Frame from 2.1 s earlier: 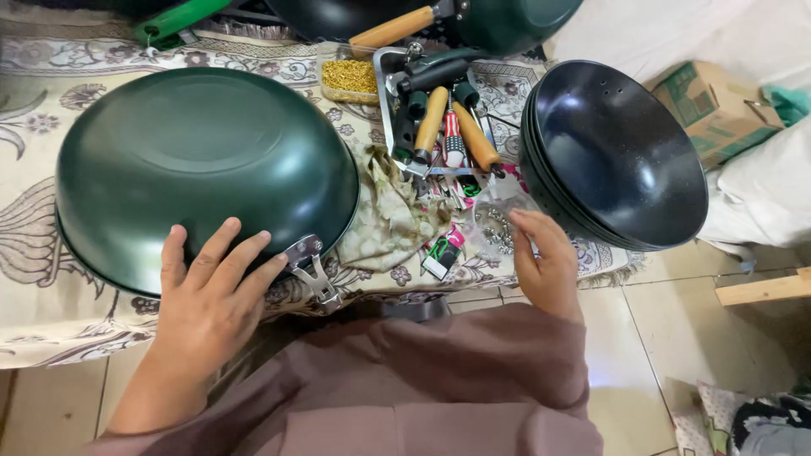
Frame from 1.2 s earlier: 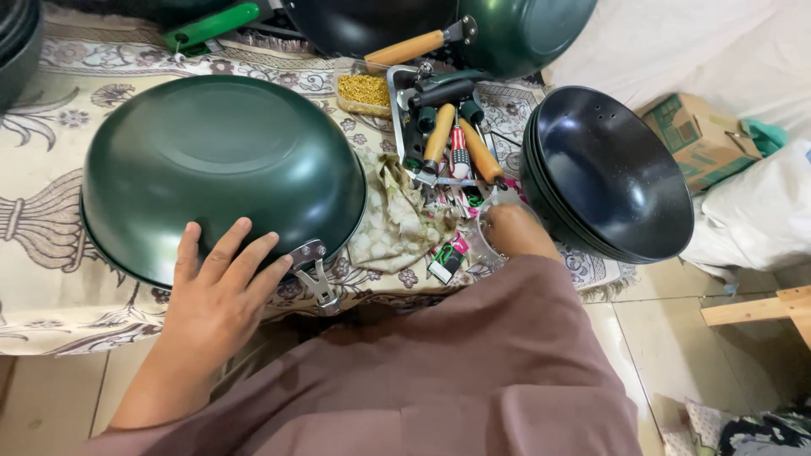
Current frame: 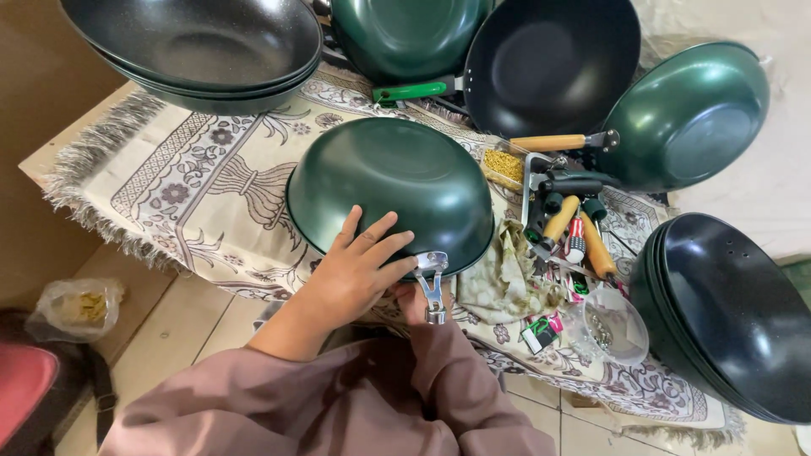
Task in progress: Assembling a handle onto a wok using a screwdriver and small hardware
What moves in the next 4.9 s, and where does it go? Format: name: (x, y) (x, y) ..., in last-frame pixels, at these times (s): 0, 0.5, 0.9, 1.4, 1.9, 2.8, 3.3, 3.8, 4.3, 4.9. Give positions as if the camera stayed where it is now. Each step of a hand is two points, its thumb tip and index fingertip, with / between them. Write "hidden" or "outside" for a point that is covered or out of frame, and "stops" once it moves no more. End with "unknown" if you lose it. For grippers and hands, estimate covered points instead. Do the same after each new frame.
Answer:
left hand: (391, 266)/(412, 263) (395, 269)/(416, 265) (401, 271)/(420, 266) (397, 275)/(415, 273) (384, 283)/(404, 279) (392, 300)/(390, 294) (418, 285)/(406, 257) (426, 280)/(415, 247) (427, 256)/(423, 253) (414, 252)/(408, 246)
right hand: (401, 273)/(405, 279) (415, 274)/(420, 279) (418, 283)/(423, 287) (390, 283)/(397, 288) (393, 298)/(403, 301) (413, 289)/(408, 293) (417, 294)/(426, 286) (459, 323)/(457, 313) (617, 314)/(614, 304) (573, 324)/(571, 322)

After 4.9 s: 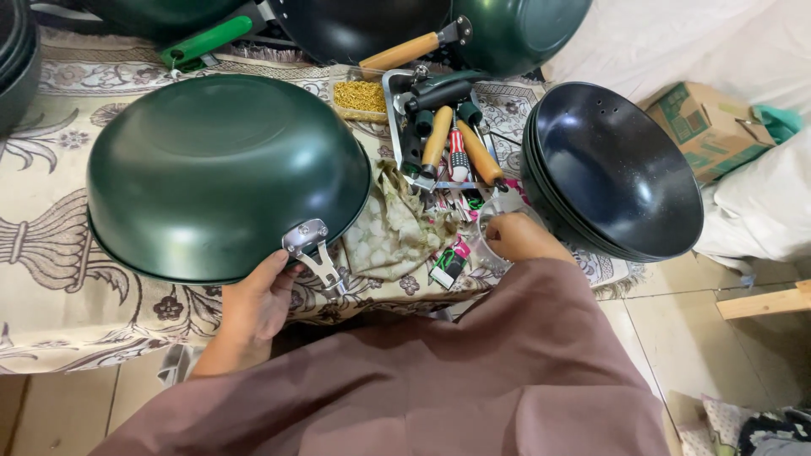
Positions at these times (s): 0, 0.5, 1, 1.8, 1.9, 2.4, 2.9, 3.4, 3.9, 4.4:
left hand: (283, 247)/(272, 243) (281, 245)/(268, 243) (280, 253)/(265, 237) (295, 261)/(267, 226) (297, 262)/(267, 227) (296, 260)/(265, 225) (296, 262)/(268, 226) (294, 265)/(268, 230) (296, 265)/(271, 230) (303, 259)/(279, 232)
right hand: (487, 243)/(486, 241) (503, 231)/(497, 228) (499, 253)/(496, 250) (501, 241)/(495, 246) (500, 251)/(495, 256) (503, 255)/(492, 256) (505, 244)/(500, 240) (493, 258)/(494, 254) (497, 255)/(497, 253) (512, 228)/(505, 225)

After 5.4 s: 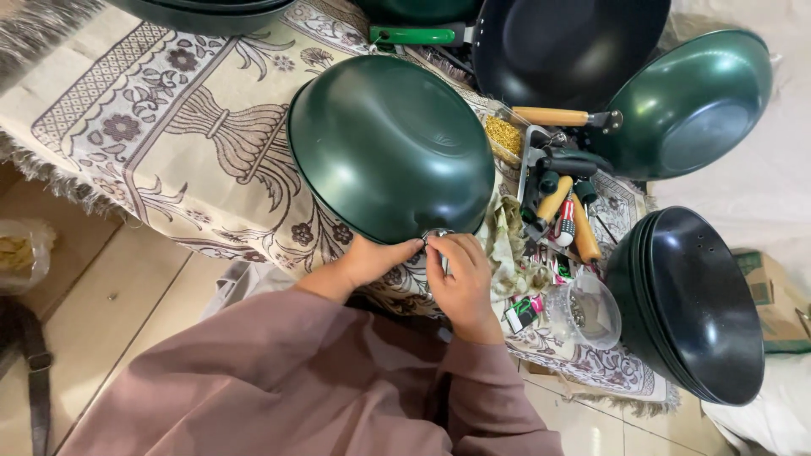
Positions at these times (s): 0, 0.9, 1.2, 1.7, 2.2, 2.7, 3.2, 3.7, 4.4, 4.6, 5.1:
right hand: (431, 242)/(428, 240) (425, 245)/(426, 242) (422, 246)/(422, 245) (421, 246)/(428, 243) (432, 240)/(432, 231) (425, 248)/(425, 241) (427, 251)/(429, 246) (427, 251)/(430, 247) (454, 263)/(435, 247) (453, 263)/(433, 258) (453, 262)/(433, 250)

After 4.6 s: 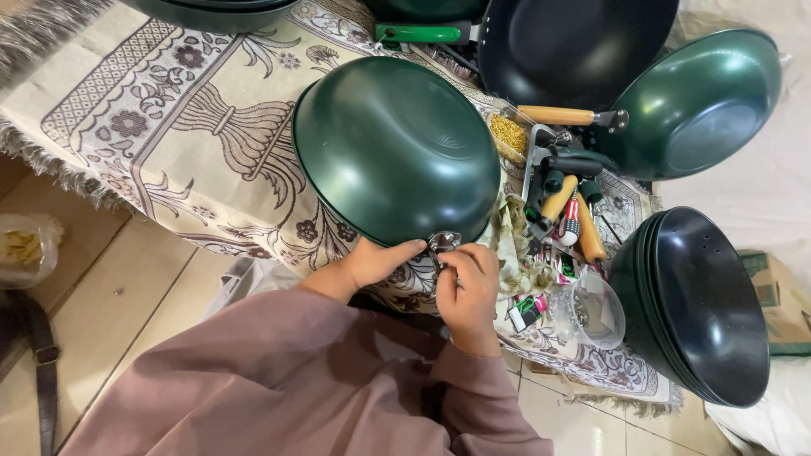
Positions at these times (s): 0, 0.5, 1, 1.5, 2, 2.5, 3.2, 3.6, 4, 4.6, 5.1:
green wok with metal handle bracket: (397, 151) (396, 152) (396, 152) (398, 151) (397, 152) (397, 152) (396, 151) (399, 156) (407, 173) (446, 181) (512, 164)
left hand: (423, 242)/(421, 213) (432, 243)/(426, 209) (429, 242)/(425, 210) (431, 242)/(426, 208) (429, 244)/(426, 213) (427, 243)/(423, 208) (431, 245)/(425, 211) (417, 248)/(408, 217) (432, 249)/(410, 226) (414, 311)/(418, 291) (445, 322)/(454, 263)
right hand: (458, 262)/(439, 256) (459, 260)/(439, 248) (459, 261)/(440, 254) (453, 256)/(440, 245) (440, 249)/(436, 247) (435, 248)/(440, 250) (433, 249)/(434, 246) (482, 271)/(484, 254) (453, 263)/(451, 258) (464, 261)/(471, 233) (496, 279)/(500, 224)

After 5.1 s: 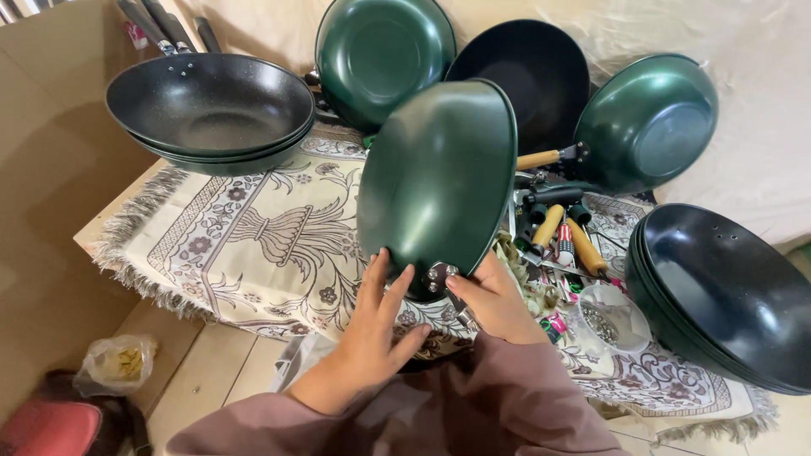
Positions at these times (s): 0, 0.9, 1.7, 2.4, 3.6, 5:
green wok with metal handle bracket: (437, 190) (394, 216) (410, 201) (393, 198) (409, 206) (425, 207)
stars-and-stripes screwdriver: (564, 243) (564, 243) (564, 243) (564, 243) (616, 224) (481, 265)
left hand: (426, 325)/(411, 269) (416, 355)/(375, 295) (399, 319)/(401, 302) (415, 311)/(424, 302) (393, 317)/(406, 320) (405, 322)/(402, 333)
right hand: (448, 275)/(441, 233) (418, 302)/(395, 290) (497, 282)/(488, 276) (505, 288)/(502, 285) (632, 236)/(637, 221) (498, 253)/(496, 238)

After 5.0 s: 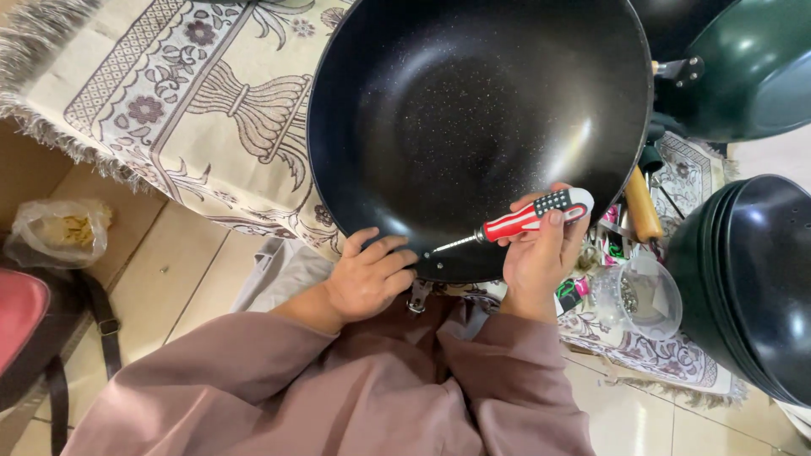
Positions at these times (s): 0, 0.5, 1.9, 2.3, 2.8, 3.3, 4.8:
stars-and-stripes screwdriver: (526, 218) (508, 219) (477, 200) (469, 209) (474, 212) (491, 224) (469, 210)
right hand: (558, 213)/(557, 189) (529, 213)/(537, 186) (507, 198)/(496, 157) (470, 214)/(496, 172) (456, 211)/(488, 171) (485, 200)/(516, 190) (482, 210)/(495, 159)

